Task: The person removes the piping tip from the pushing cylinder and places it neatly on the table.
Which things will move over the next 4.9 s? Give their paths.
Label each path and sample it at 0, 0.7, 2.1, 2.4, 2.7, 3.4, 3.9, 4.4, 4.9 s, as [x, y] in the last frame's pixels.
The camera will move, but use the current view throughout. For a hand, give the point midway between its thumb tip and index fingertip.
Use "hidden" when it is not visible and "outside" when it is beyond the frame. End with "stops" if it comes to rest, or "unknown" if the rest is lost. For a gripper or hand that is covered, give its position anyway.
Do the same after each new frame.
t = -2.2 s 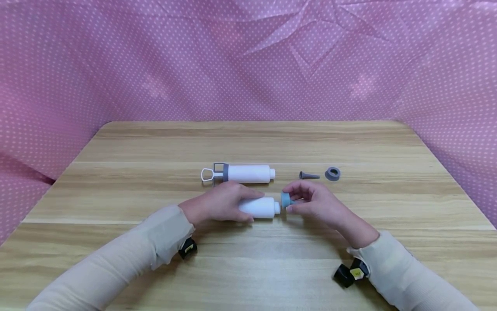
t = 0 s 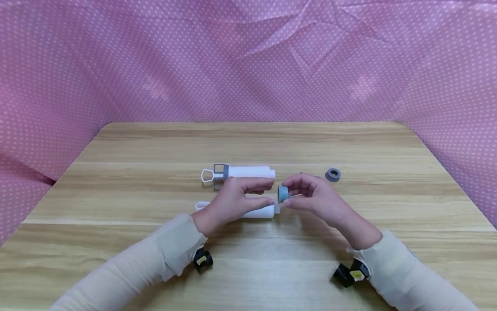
teal screw ring cap: [283, 194] [280, 194] [272, 190] [272, 192] [274, 193] [276, 192] stops
teal piping tip: [290, 196] [288, 197] [282, 191] [282, 191] [279, 193] [269, 193] stops

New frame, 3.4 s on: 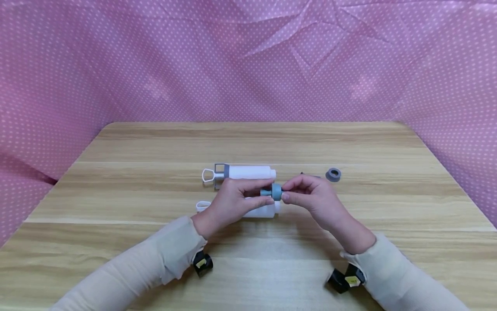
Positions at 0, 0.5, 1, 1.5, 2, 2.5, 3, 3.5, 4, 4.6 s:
teal screw ring cap: [276, 192] [276, 191] [276, 189] [278, 189] [283, 185] [305, 182] [321, 183] [336, 185] [346, 191] [344, 199]
teal piping tip: [270, 193] [270, 192] [270, 190] [272, 191] [277, 188] [285, 186] [296, 189] [314, 193] [330, 205] [325, 205]
left hand: [271, 190] [270, 189] [269, 187] [272, 188] [276, 184] [280, 186] [294, 189] [311, 194] [324, 202] [323, 200]
right hand: [279, 192] [281, 189] [275, 188] [275, 188] [280, 184] [300, 183] [315, 183] [331, 183] [339, 188] [338, 197]

